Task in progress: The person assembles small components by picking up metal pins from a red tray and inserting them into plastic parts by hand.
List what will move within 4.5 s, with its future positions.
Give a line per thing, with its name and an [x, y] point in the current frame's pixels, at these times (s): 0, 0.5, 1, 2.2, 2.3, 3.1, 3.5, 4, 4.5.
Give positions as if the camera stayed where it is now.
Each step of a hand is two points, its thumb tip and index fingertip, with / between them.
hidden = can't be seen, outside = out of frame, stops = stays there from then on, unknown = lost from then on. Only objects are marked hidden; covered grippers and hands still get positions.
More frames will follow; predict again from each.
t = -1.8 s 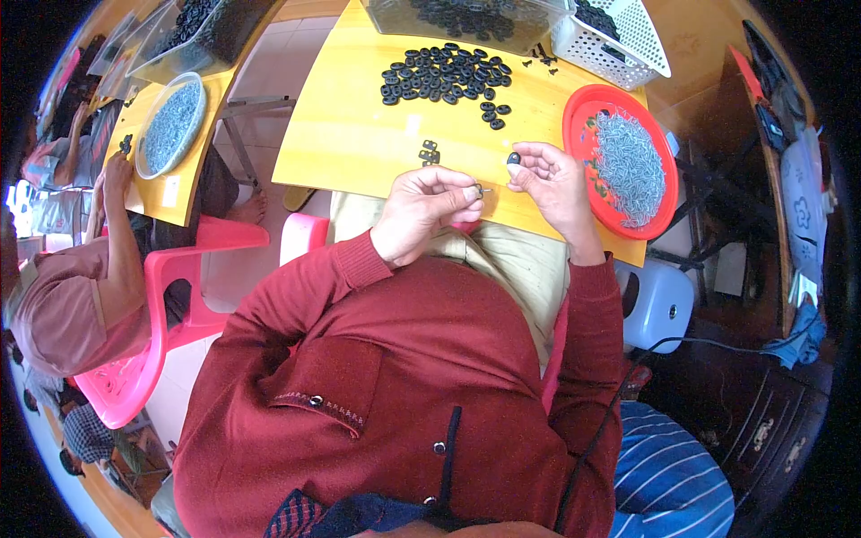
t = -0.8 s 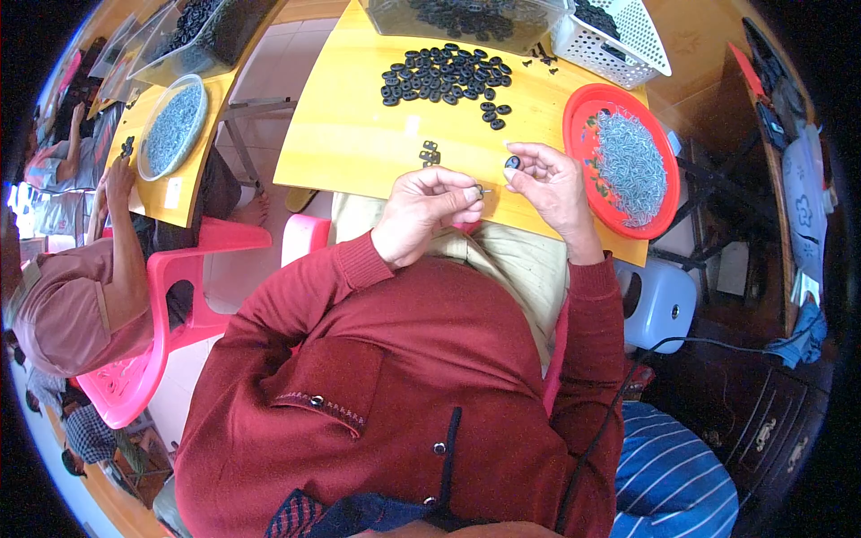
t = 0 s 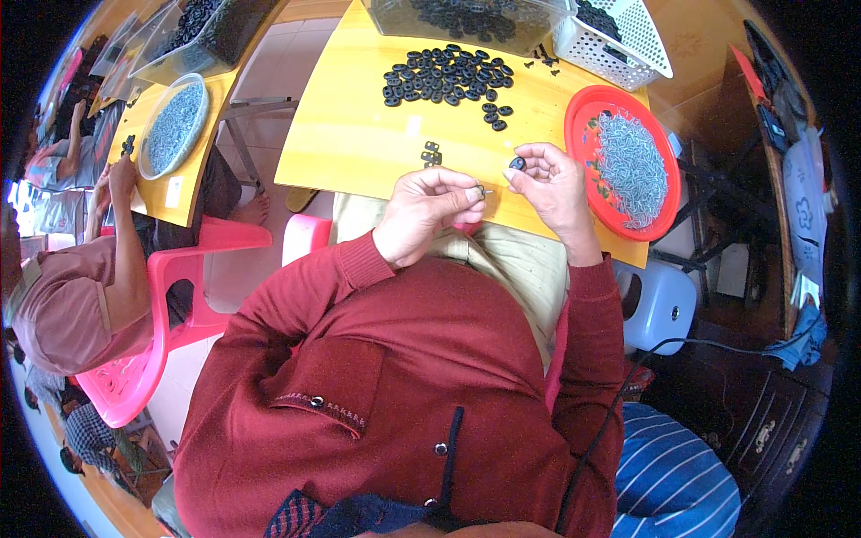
black oval plastic housing: [518, 164] [520, 157] [520, 157] [514, 162] [510, 167] [499, 186] stops
right hand: [511, 171]/[512, 154] [517, 165]/[513, 145] [515, 165]/[513, 148] [508, 174]/[506, 152] [505, 181]/[502, 156] [494, 203]/[489, 175] stops

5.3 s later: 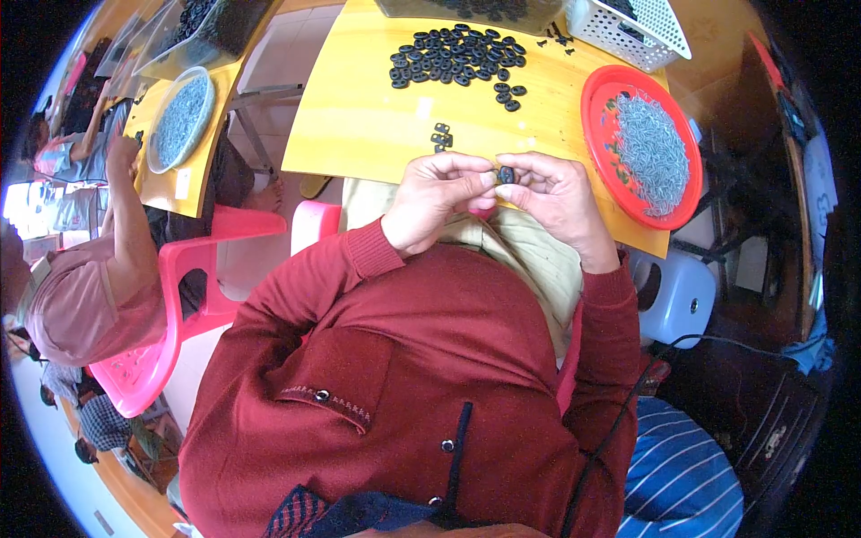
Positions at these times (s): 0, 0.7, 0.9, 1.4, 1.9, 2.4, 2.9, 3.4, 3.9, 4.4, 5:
black oval plastic housing: [506, 175] [505, 180] [504, 181] [502, 184] [502, 184] [501, 184] [496, 187] [501, 188] [676, 14] hidden hidden
small black plastic insert: [441, 128] [441, 128] [441, 128] [441, 128] [441, 128] [441, 128] [441, 128] [441, 128] [441, 128] [441, 128] [467, 133]
left hand: [483, 175]/[488, 166] [485, 179]/[488, 171] [485, 180]/[488, 172] [484, 185]/[487, 175] [483, 183]/[487, 174] [479, 182]/[484, 175] [477, 178]/[477, 180] [484, 182]/[484, 181] [496, 190]/[501, 190] [516, 244]/[517, 242] [514, 245]/[516, 241]
right hand: [504, 189]/[498, 165] [502, 192]/[496, 170] [502, 193]/[494, 171] [502, 197]/[492, 174] [500, 195]/[491, 174] [499, 198]/[488, 176] [494, 204]/[493, 174] [499, 202]/[494, 181] [672, 24]/[678, 14] [477, 143]/[469, 130] [497, 146]/[482, 134]

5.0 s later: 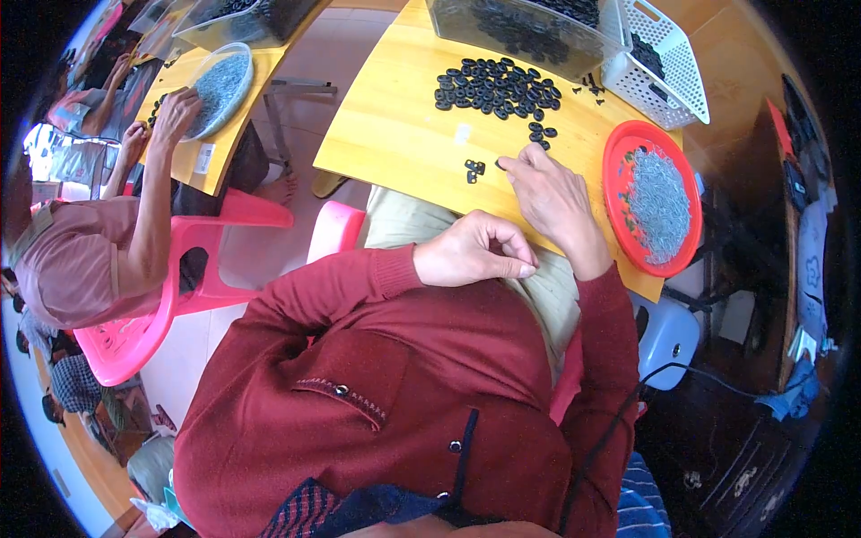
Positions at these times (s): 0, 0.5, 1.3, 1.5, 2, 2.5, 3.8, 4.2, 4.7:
small black plastic insert: [499, 164] [524, 237] [524, 232] [522, 231] [522, 233] [522, 234] [521, 229] [522, 229] [528, 230]
thin metal pin: hidden hidden hidden hidden hidden hidden [627, 199] [635, 197] [572, 208]
left hand: [528, 273]/[530, 271] [514, 234]/[515, 233] [508, 226]/[518, 221] [507, 226]/[514, 219] unknown
right hand: [523, 180]/[510, 166] [533, 250]/[533, 231] [527, 250]/[531, 234] [581, 224]/[584, 212] [632, 213]/[634, 208] [633, 210]/[635, 203] [634, 209]/[635, 200] [635, 205]/[637, 196] [580, 214]/[585, 203]

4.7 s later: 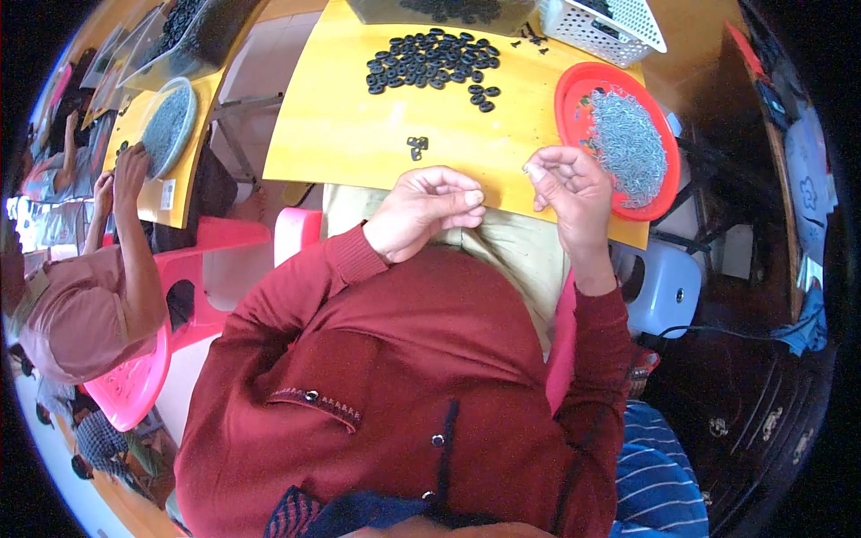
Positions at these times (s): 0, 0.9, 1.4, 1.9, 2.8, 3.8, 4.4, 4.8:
thin metal pin: [527, 164] [480, 190] stops
right hand: [537, 169]/[540, 156] [491, 193]/[483, 189] stops

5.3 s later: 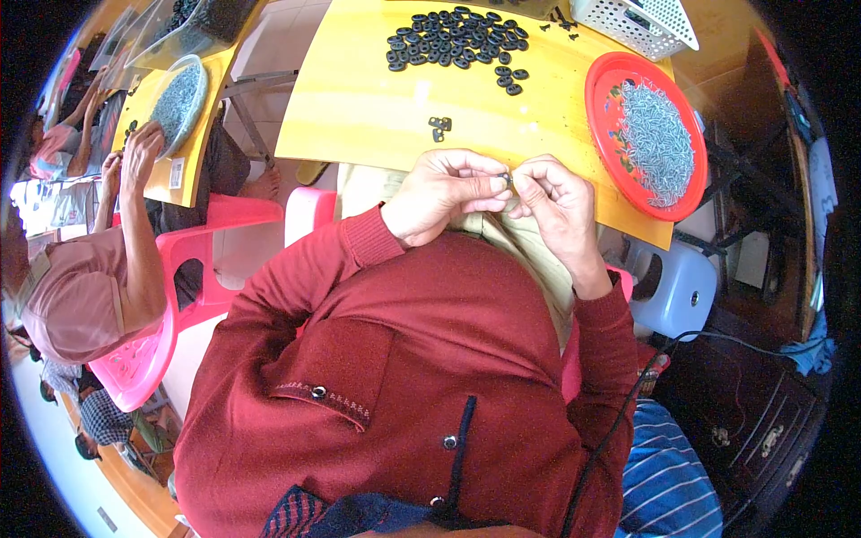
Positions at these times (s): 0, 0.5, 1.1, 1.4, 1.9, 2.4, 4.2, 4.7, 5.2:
right hand: [521, 178]/[514, 180] [522, 179]/[514, 181] [520, 178]/[512, 184] [518, 177]/[511, 185] [525, 176]/[512, 181] [522, 177]/[515, 187] [517, 185]/[514, 186] [521, 127]/[524, 113] [519, 106]/[522, 94]

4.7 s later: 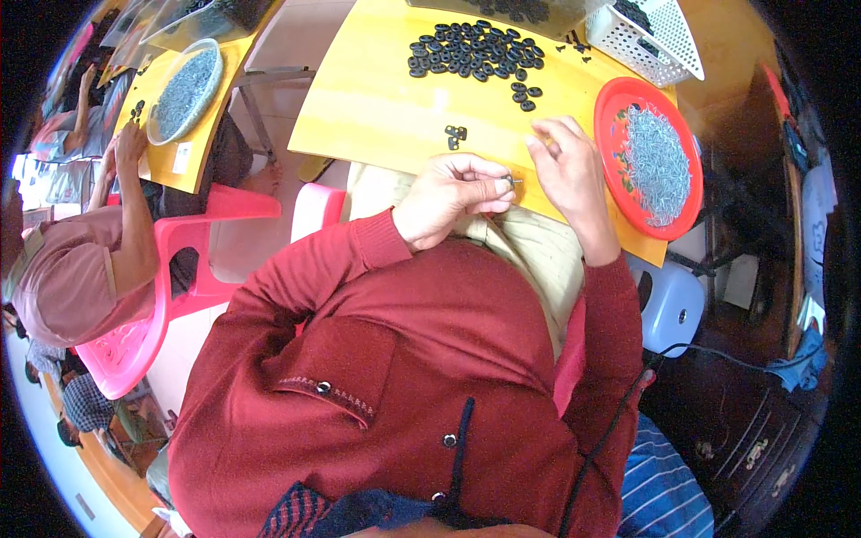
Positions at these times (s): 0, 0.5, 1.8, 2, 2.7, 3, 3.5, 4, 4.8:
black oval plastic housing: [527, 106] [530, 115] [549, 149] [551, 151] [548, 147] [549, 152] [546, 156] [545, 157] [541, 164]
right hand: [533, 141]/[536, 129] [533, 121]/[535, 110] [546, 160]/[543, 135] [545, 160]/[542, 140] [545, 158]/[542, 136] [542, 162]/[542, 134] [541, 167]/[540, 144] [546, 170]/[544, 148] [550, 173]/[549, 162]

